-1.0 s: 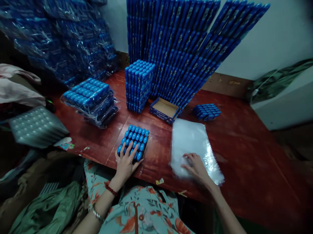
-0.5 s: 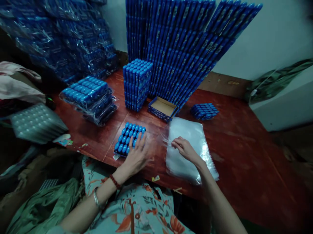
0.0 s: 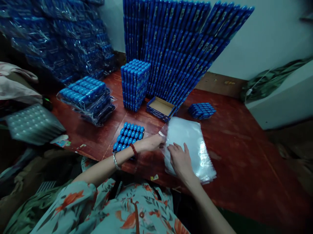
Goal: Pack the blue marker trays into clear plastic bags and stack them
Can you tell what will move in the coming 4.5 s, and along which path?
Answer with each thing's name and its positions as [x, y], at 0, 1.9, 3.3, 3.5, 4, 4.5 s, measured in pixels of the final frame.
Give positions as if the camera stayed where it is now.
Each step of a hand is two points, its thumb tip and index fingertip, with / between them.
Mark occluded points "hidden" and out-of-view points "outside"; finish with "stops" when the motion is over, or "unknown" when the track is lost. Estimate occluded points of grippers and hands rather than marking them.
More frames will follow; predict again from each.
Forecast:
tray of blue markers: [129, 138] [129, 156] [129, 163] [128, 162] [133, 166] [123, 150]
clear plastic bag: [185, 147] [131, 138] [130, 130] [130, 134] [137, 161] [130, 153]
right hand: [172, 153]/[168, 146] [142, 140]/[142, 140] [144, 144]/[144, 148] [146, 152]/[146, 158] [154, 196]/[154, 197] [155, 158]/[150, 162]

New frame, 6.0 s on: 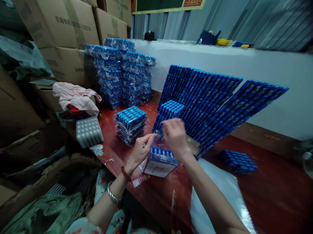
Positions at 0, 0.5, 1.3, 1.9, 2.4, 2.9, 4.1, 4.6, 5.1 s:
tray of blue markers: [160, 162] [160, 159] [160, 158] [163, 163] [160, 180] [150, 129] [134, 111] [133, 108] [133, 108]
clear plastic bag: [159, 155] [162, 153] [165, 158] [163, 163] [162, 180] [150, 130] [134, 112] [133, 109] [133, 109]
shallow blue cardboard box: [195, 147] [195, 147] [195, 147] [195, 147] [195, 147] [195, 147] [195, 147] [195, 147] [189, 143]
left hand: [154, 136]/[159, 138] [148, 133]/[154, 136] [154, 177]/[161, 178] [153, 182]/[154, 185] [143, 161]/[146, 159] [141, 111]/[149, 111] unknown

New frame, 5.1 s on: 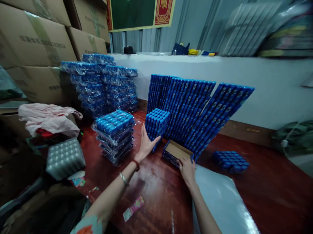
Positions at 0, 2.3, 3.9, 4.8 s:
tray of blue markers: [157, 118] [150, 202] [153, 205] [154, 207]
shallow blue cardboard box: [178, 153] [151, 213] [152, 212] [154, 215]
clear plastic bag: [223, 201] [223, 201] [223, 201] [227, 226]
left hand: [159, 136]/[145, 124] outside/[132, 195] [144, 218]/[143, 196] [169, 231]/[184, 215]
right hand: [179, 160]/[177, 161] [173, 178]/[163, 175] outside [206, 206]/[210, 220]

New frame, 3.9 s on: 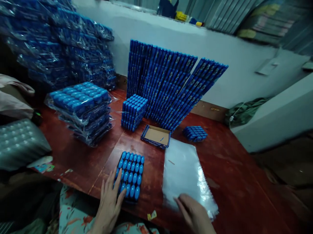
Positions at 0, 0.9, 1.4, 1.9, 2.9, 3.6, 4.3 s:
tray of blue markers: [130, 175] [129, 177] [129, 177] [129, 177] [129, 177] [128, 175] [130, 208]
shallow blue cardboard box: [129, 181] [129, 184] [129, 184] [129, 184] [129, 184] [128, 180] [130, 212]
clear plastic bag: [187, 177] [186, 178] [191, 189] [172, 179] [151, 145] [134, 141] [129, 156]
left hand: [121, 187]/[120, 170] [142, 192]/[154, 178] [169, 173]/[171, 173] unknown
right hand: [176, 188]/[176, 191] [173, 168]/[175, 176] [186, 165]/[181, 160] [180, 163]/[181, 172] [163, 144]/[164, 145] [143, 148]/[142, 150] [141, 164]/[142, 164]

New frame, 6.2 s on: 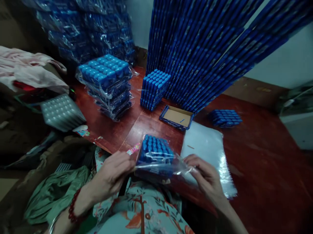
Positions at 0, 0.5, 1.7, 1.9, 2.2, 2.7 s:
tray of blue markers: [156, 155] [156, 138] [152, 138] [151, 137] [152, 136] [154, 131]
shallow blue cardboard box: [156, 162] [155, 144] [151, 145] [151, 143] [149, 144] [154, 136]
clear plastic bag: [157, 159] [157, 129] [154, 130] [153, 129] [153, 134] [156, 132]
left hand: [131, 166]/[133, 174] [146, 118]/[141, 106] [131, 112]/[138, 113] [131, 112]/[138, 114] [137, 124]/[144, 127] [153, 150]/[162, 149]
right hand: [188, 166]/[185, 171] [185, 110]/[182, 118] unknown

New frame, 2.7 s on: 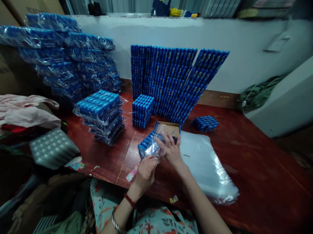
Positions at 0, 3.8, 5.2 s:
tray of blue markers: [151, 147] [95, 92] [94, 90]
shallow blue cardboard box: [152, 152] [98, 99] [97, 97]
clear plastic bag: [153, 148] [95, 94] [95, 91]
right hand: [163, 146]/[156, 138] [111, 110]/[118, 95] [173, 144]/[172, 148]

